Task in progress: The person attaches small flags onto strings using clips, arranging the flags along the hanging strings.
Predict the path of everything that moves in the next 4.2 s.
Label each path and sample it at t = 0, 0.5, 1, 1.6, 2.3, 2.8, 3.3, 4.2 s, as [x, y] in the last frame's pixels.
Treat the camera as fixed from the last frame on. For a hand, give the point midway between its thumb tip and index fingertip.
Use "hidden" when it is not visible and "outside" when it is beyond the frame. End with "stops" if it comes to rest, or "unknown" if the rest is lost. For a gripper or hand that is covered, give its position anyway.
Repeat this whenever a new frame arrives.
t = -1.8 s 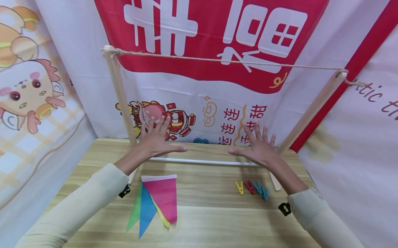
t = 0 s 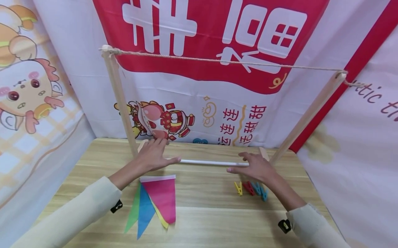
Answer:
yellow clip: [239, 189] [239, 189] [239, 189] [239, 189] [242, 189] [240, 183] [234, 173] [233, 174]
left hand: [171, 150] [169, 161] [165, 173] [160, 181] [158, 181] [156, 180] [157, 180] [162, 175]
right hand: [231, 161] [231, 172] [231, 180] [234, 187] [235, 185] [233, 182] [229, 172] [227, 166]

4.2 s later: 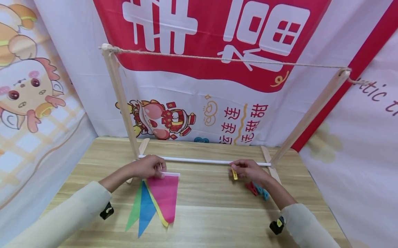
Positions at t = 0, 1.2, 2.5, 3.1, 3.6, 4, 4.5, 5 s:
pink triangular flag: [165, 191] [167, 178] [170, 148] [170, 136] [169, 129] [169, 120] [171, 115] [171, 109]
yellow clip: [234, 174] [236, 170] [234, 146] [231, 136] [228, 127] [226, 124] [223, 119] [220, 110]
left hand: [162, 174] [166, 162] [162, 133] [160, 121] [159, 113] [158, 105] [159, 98] [159, 91]
right hand: [228, 165] [228, 161] [227, 138] [225, 127] [223, 121] [220, 118] [217, 111] [214, 104]

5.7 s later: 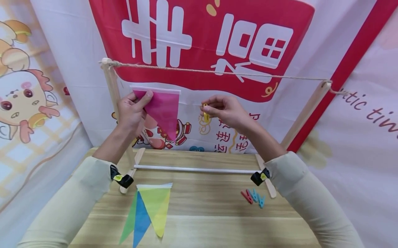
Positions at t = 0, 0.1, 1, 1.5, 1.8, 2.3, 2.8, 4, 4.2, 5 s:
pink triangular flag: [164, 107] [163, 106] [162, 96] [159, 92] [158, 91] [156, 90] stops
yellow clip: [206, 114] [205, 113] [195, 104] [190, 97] [186, 93] [177, 85] [172, 65] [153, 59] [152, 60] [150, 65]
left hand: [148, 88] [148, 87] [144, 75] [141, 70] [140, 69] [138, 67] stops
right hand: [199, 107] [198, 106] [188, 96] [183, 88] [177, 85] [168, 76] [166, 55] [146, 45] [143, 47] [139, 53]

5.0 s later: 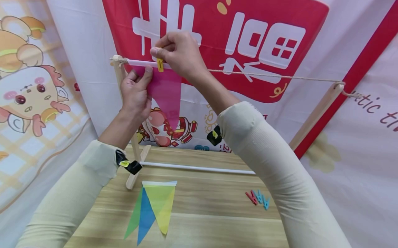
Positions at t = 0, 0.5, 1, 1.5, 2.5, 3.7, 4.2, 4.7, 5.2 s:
left hand: [147, 64] [147, 64] [147, 64] [149, 67] [157, 83] [157, 97] [158, 100] [157, 103] [158, 105]
right hand: [150, 51] [150, 52] [153, 52] [159, 54] [173, 55] [177, 76] [186, 85] [193, 91] [196, 97]

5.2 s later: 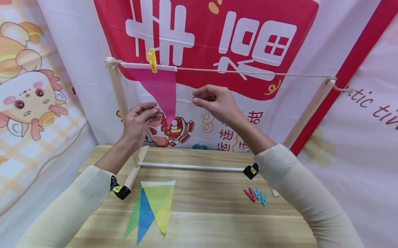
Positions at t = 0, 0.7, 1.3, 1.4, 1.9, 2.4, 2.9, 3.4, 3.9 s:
left hand: [153, 106] [157, 111] [159, 113] [160, 114] [162, 119] [164, 124] [167, 130] [167, 134] [167, 140]
right hand: [190, 97] [192, 102] [198, 108] [199, 109] [203, 116] [207, 122] [213, 132] [217, 141] [222, 147]

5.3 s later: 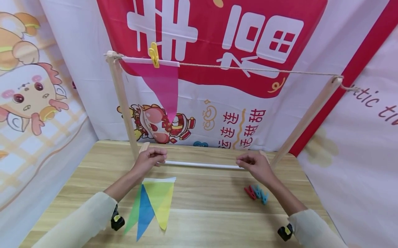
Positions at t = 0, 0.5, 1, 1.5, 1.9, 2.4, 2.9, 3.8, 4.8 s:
yellow triangular flag: [160, 197] [160, 197] [160, 197] [160, 197] [160, 197] [160, 197] [160, 197] [162, 194] [170, 181]
red clip: [250, 192] [250, 192] [250, 192] [250, 192] [250, 192] [250, 192] [251, 195] [247, 187] [242, 184]
left hand: [163, 153] [162, 158] [161, 160] [162, 162] [161, 166] [160, 168] [159, 178] [158, 178] [164, 166]
right hand: [233, 161] [237, 166] [240, 173] [244, 178] [245, 181] [243, 183] [242, 188] [238, 183] [234, 179]

